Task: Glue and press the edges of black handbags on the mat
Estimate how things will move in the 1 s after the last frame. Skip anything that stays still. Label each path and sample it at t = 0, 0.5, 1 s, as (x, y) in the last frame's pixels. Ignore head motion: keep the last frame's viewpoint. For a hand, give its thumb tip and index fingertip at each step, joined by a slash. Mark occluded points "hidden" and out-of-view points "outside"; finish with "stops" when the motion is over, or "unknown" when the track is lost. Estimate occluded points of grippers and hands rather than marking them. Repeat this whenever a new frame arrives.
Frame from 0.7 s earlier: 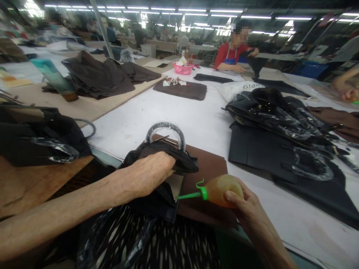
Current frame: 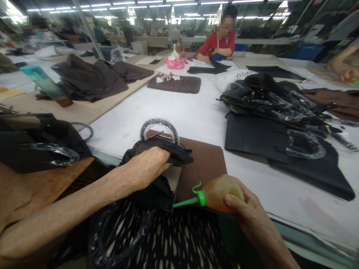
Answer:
amber glue squeeze bottle with green nozzle: (219, 194) (222, 198) (218, 202)
right hand: (224, 193)/(219, 179) (228, 194)/(221, 186) (225, 198)/(218, 190)

